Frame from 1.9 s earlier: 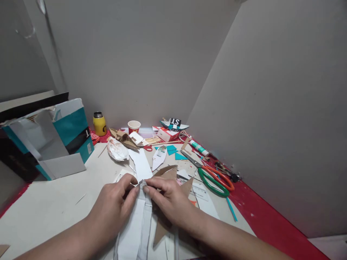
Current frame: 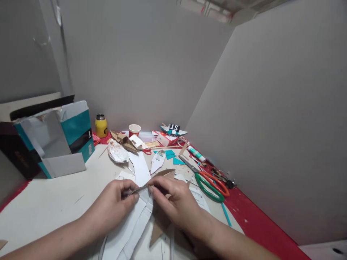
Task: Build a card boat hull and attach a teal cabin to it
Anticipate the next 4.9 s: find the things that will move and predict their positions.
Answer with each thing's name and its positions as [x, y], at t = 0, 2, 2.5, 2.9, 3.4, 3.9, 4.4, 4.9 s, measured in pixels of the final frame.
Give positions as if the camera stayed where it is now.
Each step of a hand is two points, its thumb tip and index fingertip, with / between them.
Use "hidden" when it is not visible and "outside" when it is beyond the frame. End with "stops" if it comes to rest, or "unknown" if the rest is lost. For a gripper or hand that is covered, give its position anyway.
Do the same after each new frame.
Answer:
white and teal card boat hull: [130, 227] [132, 183] [79, 157] [93, 151] [106, 152] [113, 157] [113, 156] [111, 161]
brown cardboard hull cutout: [162, 213] [162, 213] [162, 213] [162, 213] [162, 213] [162, 213] [162, 213] [171, 170]
pink hot glue gun: hidden [192, 216] [192, 216] [192, 216] [192, 216] [192, 216] [184, 210] [205, 181]
left hand: [141, 194]/[143, 199] [132, 173]/[142, 180] [119, 160]/[120, 161] [120, 163]/[117, 170] [130, 169]/[123, 171] [135, 176]/[134, 178] [136, 176]/[132, 177] [125, 182]/[125, 182]
right hand: [151, 186]/[145, 189] [167, 159]/[164, 161] [128, 157]/[131, 159] [120, 173]/[128, 175] [198, 163]/[193, 162] [205, 177]/[203, 177] [187, 213]/[182, 211] [210, 184]/[208, 181]

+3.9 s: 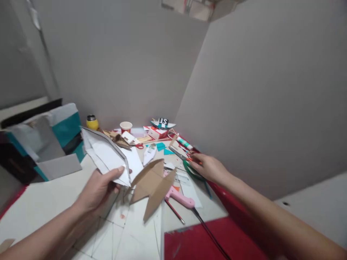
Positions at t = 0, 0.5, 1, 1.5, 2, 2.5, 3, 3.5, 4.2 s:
white and teal card boat hull: [105, 154] [104, 153] [102, 156] [97, 156] [109, 153] [123, 158] [123, 156] [125, 155] [93, 150]
brown cardboard hull cutout: [153, 186] [153, 186] [157, 160] [159, 149] [158, 158] stops
pink hot glue gun: [179, 196] [173, 193] [186, 166] [183, 159] [181, 167] [177, 179] stops
left hand: [126, 168]/[125, 170] [126, 167]/[123, 169] [115, 171]/[116, 173] [106, 170]/[105, 177] [119, 168]/[116, 174] [124, 173]/[123, 183] [124, 177]/[124, 186] [125, 177]/[124, 188] [113, 160]/[115, 165]
right hand: [190, 163]/[189, 164] [175, 195]/[171, 194] [191, 167]/[189, 166] [177, 166]/[178, 170] [166, 171]/[165, 175] [130, 178]/[133, 188] [127, 178]/[130, 190] [126, 179]/[130, 190] [118, 178]/[122, 186]

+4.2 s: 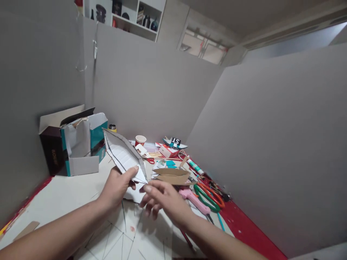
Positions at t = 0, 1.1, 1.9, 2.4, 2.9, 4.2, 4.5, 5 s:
white and teal card boat hull: [124, 155] [149, 217] [142, 213] [146, 208] [145, 234] [144, 245] [145, 237] [143, 215]
right hand: [144, 183]/[143, 192] [162, 189]/[159, 189] [160, 189]/[154, 178] [162, 183]/[163, 185] [154, 196]/[155, 199] [153, 199]/[161, 205] [152, 195]/[156, 201] [156, 183]/[152, 177]

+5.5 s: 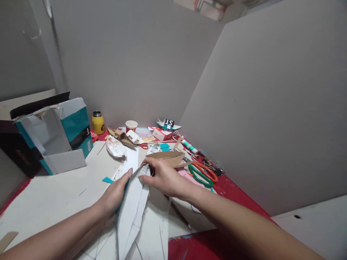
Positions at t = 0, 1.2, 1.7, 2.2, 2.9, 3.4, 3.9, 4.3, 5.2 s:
white and teal card boat hull: [133, 206] [130, 211] [125, 182] [118, 169] [138, 203] [138, 203] [141, 203] [138, 204] [141, 196]
brown cardboard hull cutout: [166, 158] [166, 158] [166, 158] [166, 158] [166, 158] [163, 163] [165, 160] [167, 157] [109, 120]
left hand: [135, 170]/[141, 177] [138, 173]/[147, 184] [118, 155]/[128, 154] [107, 147]/[113, 141] [115, 150]/[115, 151] [134, 172]/[132, 172] [134, 199]/[137, 193] [131, 195]/[136, 201] [129, 194]/[137, 194]
right hand: [144, 178]/[138, 172] [146, 173]/[143, 173] [137, 170]/[135, 158] [115, 191]/[127, 150] [157, 198]/[142, 170] [174, 165]/[171, 165] unknown

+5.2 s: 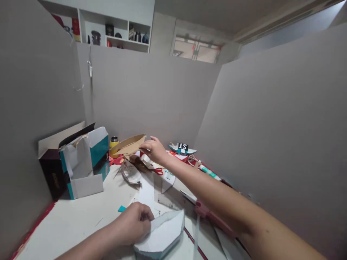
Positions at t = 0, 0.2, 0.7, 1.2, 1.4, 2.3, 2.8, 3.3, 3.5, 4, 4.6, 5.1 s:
white and teal card boat hull: [161, 233] [162, 230] [158, 209] [167, 220] [165, 215] outside [174, 204] [173, 182] [172, 181] [173, 182] [177, 180] [169, 206]
brown cardboard hull cutout: [128, 146] [125, 141] [124, 155] stops
teal card strip with white back: [146, 194] [146, 194] [146, 194] [146, 194] [146, 194] [146, 194] [146, 194] [147, 196] [148, 195] [150, 200] [153, 193] [157, 163]
left hand: [148, 229]/[156, 230] [150, 226]/[156, 227] [151, 205]/[153, 206] [153, 210]/[156, 204] [152, 208]/[154, 197] [159, 229]/[163, 212] [150, 188]/[147, 182] [146, 214]/[136, 205] [144, 212]/[136, 206] [147, 217]/[139, 208] [148, 201]/[139, 199] [139, 184]/[141, 180]
right hand: [143, 150]/[139, 151] [131, 147]/[130, 145] [157, 151]/[158, 154] [199, 200]/[206, 206] [199, 211]/[201, 208] [168, 222]/[164, 215] [176, 209]/[169, 199] [177, 180]/[175, 177] [174, 175]/[174, 174] [174, 178]/[174, 176] [180, 177]/[179, 176] [175, 205]/[172, 194]

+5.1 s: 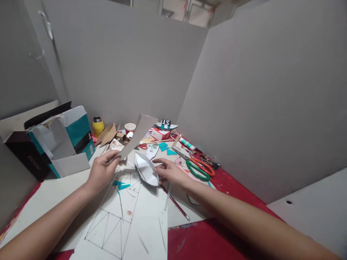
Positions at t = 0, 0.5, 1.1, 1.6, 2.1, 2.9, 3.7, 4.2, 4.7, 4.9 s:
white and teal card boat hull: [146, 170] [150, 186] [150, 186] [146, 179] [134, 185] [107, 199] stops
teal card strip with white back: [137, 137] [157, 174] [179, 144] [199, 148] [175, 160] [160, 175] [110, 152] [165, 144] [111, 121] [103, 123]
left hand: [121, 158]/[123, 155] [123, 173]/[133, 166] [125, 161]/[124, 157] [144, 194]/[147, 193] unknown
right hand: [154, 170]/[152, 163] [161, 157]/[157, 160] [183, 150]/[178, 148] [204, 151]/[198, 151] [182, 167]/[175, 162] [172, 178]/[160, 173] [174, 147]/[173, 160] [178, 159]/[168, 157] [201, 163]/[199, 163] [199, 171]/[200, 168]

